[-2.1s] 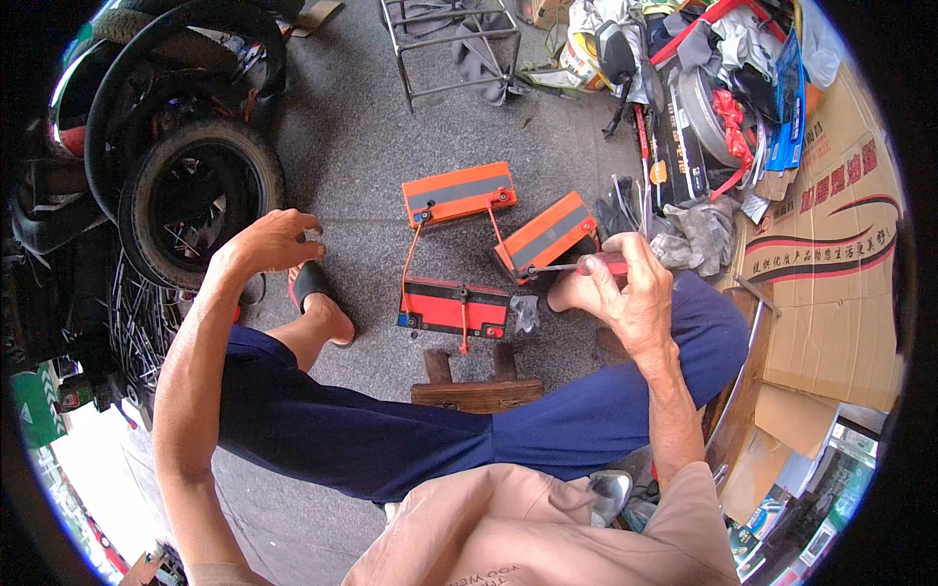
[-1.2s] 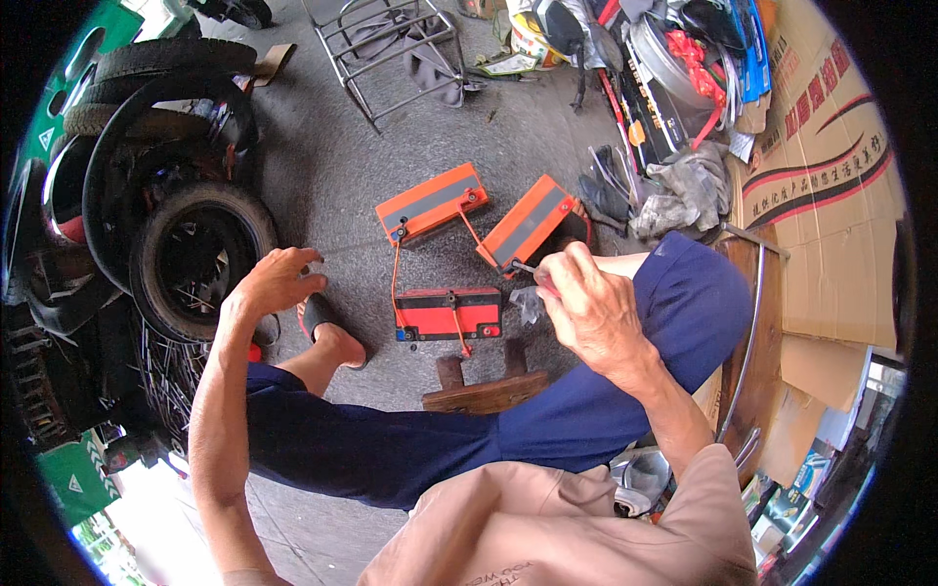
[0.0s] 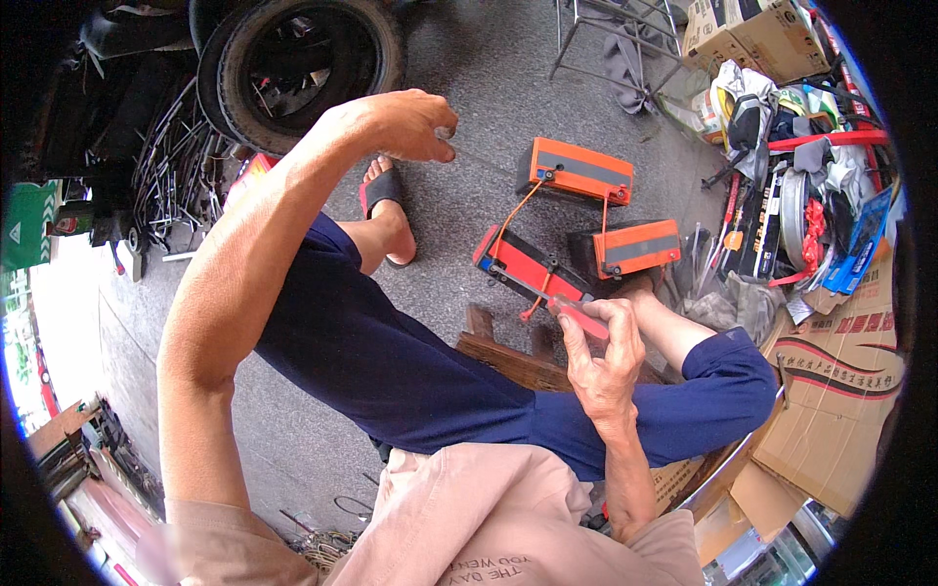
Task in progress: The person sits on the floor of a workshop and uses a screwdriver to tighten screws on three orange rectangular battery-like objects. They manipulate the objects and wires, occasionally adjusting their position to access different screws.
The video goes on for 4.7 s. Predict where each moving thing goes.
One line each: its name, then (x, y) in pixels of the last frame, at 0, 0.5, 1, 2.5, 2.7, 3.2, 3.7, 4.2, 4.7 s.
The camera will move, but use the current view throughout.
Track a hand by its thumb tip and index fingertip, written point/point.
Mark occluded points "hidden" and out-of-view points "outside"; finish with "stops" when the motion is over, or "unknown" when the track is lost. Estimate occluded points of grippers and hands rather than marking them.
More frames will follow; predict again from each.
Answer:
red-handled screwdriver: (560, 306) (566, 307) (564, 308) (561, 316) (555, 327) (516, 329) (526, 319) (538, 332) (539, 328)
left hand: (446, 158)/(443, 132) (448, 158)/(445, 134) (447, 160)/(444, 135) (503, 249)/(497, 211) (520, 304)/(510, 280) (506, 283)/(503, 282) (516, 273)/(513, 279) (525, 294)/(516, 281) (526, 292)/(518, 282)
right hand: (566, 320)/(590, 311) (574, 317)/(600, 309) (572, 321)/(596, 312) (568, 339)/(592, 331) (554, 347)/(572, 335) (525, 366)/(527, 347) (526, 341)/(536, 320) (537, 365)/(542, 344) (536, 357)/(542, 337)

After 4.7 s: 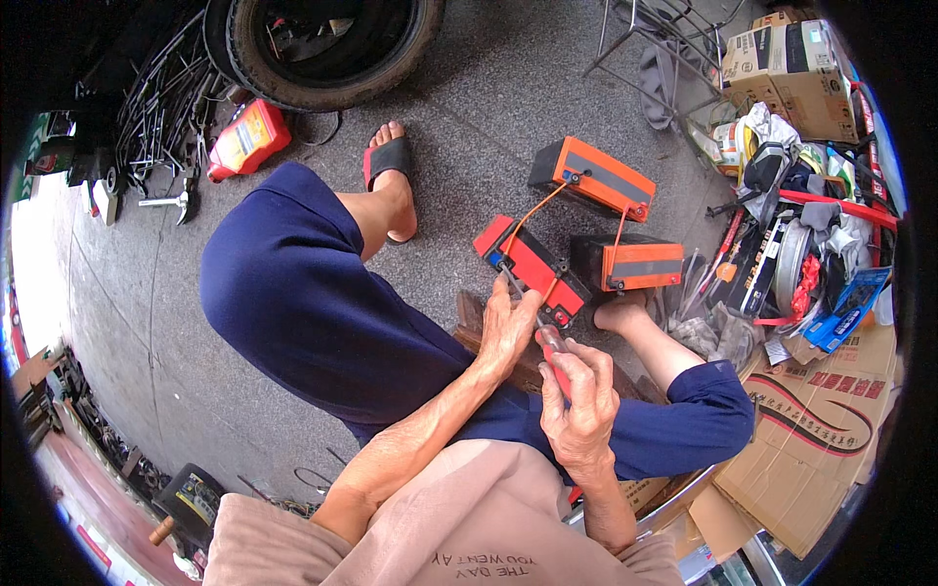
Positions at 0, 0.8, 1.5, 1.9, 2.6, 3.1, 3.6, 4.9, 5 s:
red-handled screwdriver: (545, 337) (544, 318) (533, 312) (807, 322) (781, 340) (771, 359) (771, 347) (618, 385) (617, 384)
left hand: (532, 296)/(523, 281) (518, 270)/(514, 278) (503, 269)/(512, 281) (409, 248)/(457, 199) (862, 292)/(801, 158) (810, 288)/(784, 233) (785, 294)/(772, 274) (546, 318)/(551, 308) (546, 319)/(552, 308)
right hand: (543, 371)/(557, 354) (546, 346)/(573, 320) (530, 335)/(566, 319) (804, 337)/(815, 345) (777, 332)/(791, 343) (765, 348)/(778, 355) (766, 348)/(781, 353) (605, 398)/(634, 395) (603, 399)/(632, 394)

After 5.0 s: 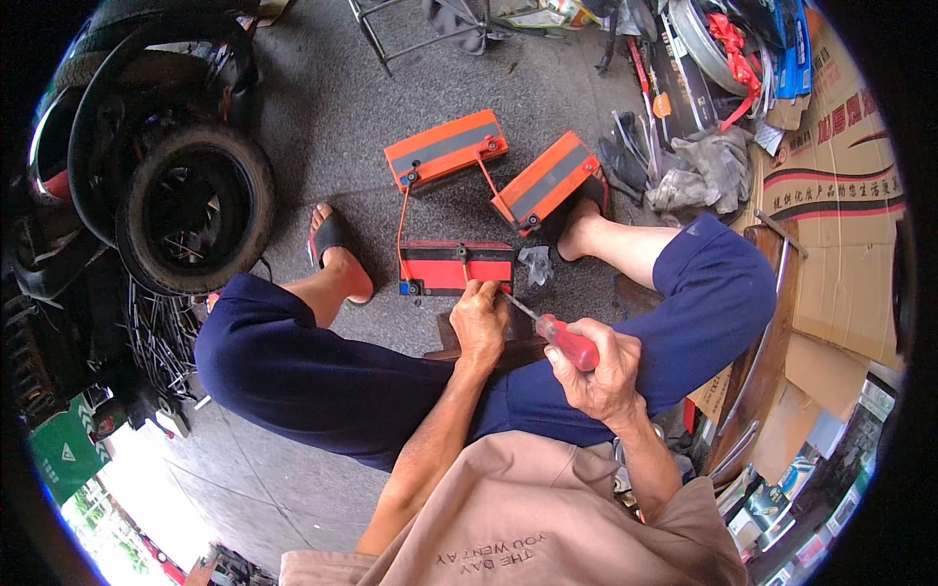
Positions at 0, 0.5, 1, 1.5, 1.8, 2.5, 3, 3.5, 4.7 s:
red-handled screwdriver: (551, 328) (520, 321) (496, 311) hidden hidden hidden hidden hidden hidden
left hand: (497, 296)/(497, 283) (500, 295)/(497, 292) (504, 296)/(499, 291) (508, 299)/(502, 291) (513, 305)/(499, 305) (396, 127)/(384, 135) (395, 127)/(383, 134) (396, 135)/(384, 141) (546, 348)/(532, 321)
right hand: (547, 351)/(574, 327) (520, 341)/(522, 327) (467, 365)/(515, 372) (480, 332)/(502, 356) (465, 347)/(487, 351) (562, 237)/(563, 227) (558, 237)/(551, 216) (560, 241)/(551, 213) (478, 356)/(513, 381)

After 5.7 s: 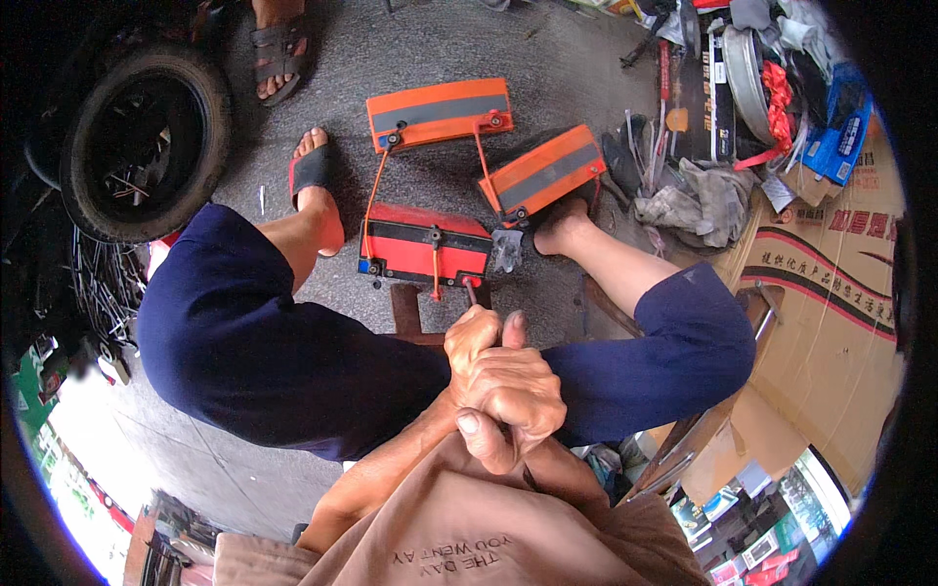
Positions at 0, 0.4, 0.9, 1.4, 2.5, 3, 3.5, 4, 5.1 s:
red-handled screwdriver: (475, 299) (482, 301) (482, 301) (482, 301) (523, 332) (512, 341) (495, 337) (502, 328) (601, 371)
short orange jumper wire with red and black caps: (435, 265) (435, 265) (435, 265) (435, 265) (435, 265) (435, 265) (422, 256) (417, 270) (402, 232)
left hand: (518, 323)/(487, 351) (516, 331)/(488, 350) (505, 317)/(478, 327) (512, 362)/(488, 345) (455, 290)/(441, 277) (442, 268)/(425, 268) (426, 262)/(415, 267) (419, 255)/(423, 262) (389, 211)/(404, 189)
right hand: (458, 412)/(491, 418) (465, 411)/(492, 412) (431, 364)/(466, 381) (482, 379)/(494, 390) (509, 327)/(551, 325) (510, 349)/(534, 347) (502, 371)/(513, 354) (521, 352)/(531, 338) (634, 326)/(636, 321)

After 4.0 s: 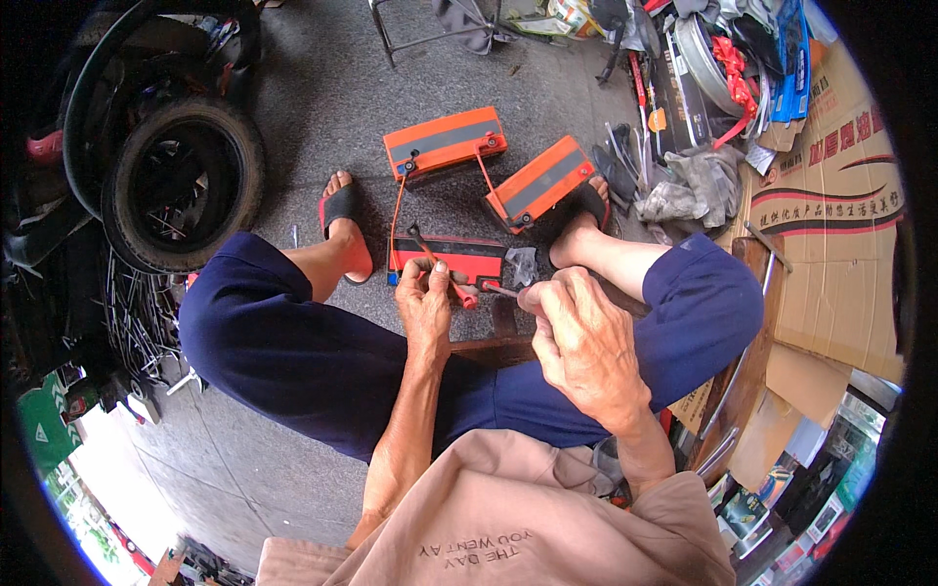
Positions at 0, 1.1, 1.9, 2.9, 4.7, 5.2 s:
red-handled screwdriver: (516, 294) (599, 288) (542, 292) (554, 271) (532, 279) (539, 306)
short orange jumper wire with red and black caps: (440, 268) (420, 191) (462, 209) (473, 223) (485, 255) (433, 234)
left hand: (441, 259)/(444, 267) (410, 186)/(420, 176) (432, 184)/(445, 192) (434, 197)/(463, 208) (485, 270)/(492, 245) (450, 239)/(450, 224)
right hand: (537, 317)/(541, 297) (613, 238)/(617, 239) (506, 268)/(501, 257) (521, 243)/(515, 239) (488, 264)/(497, 256) (483, 283)/(495, 283)

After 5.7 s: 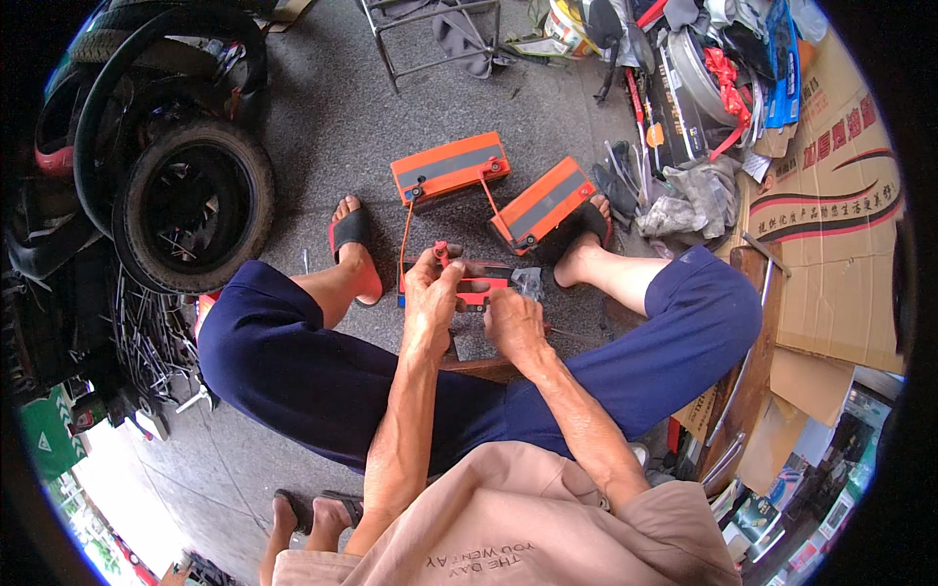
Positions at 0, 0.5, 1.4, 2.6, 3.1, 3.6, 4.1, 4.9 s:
short orange jumper wire with red and black caps: (441, 258) (443, 256) (444, 255) (460, 262) (448, 255) (454, 253) stops
left hand: (458, 261)/(460, 251) (460, 259)/(463, 253) (464, 261)/(468, 259) (470, 263)/(468, 255) (473, 261)/(476, 263) (468, 255)/(472, 250) (459, 253)/(469, 245) (461, 255)/(462, 243)
right hand: (489, 306)/(496, 304) (491, 310)/(497, 305) (494, 312)/(498, 306) (525, 278)/(535, 259) (488, 309)/(493, 311) (493, 311)/(490, 298) (496, 309)/(498, 302) (492, 305)/(503, 299)

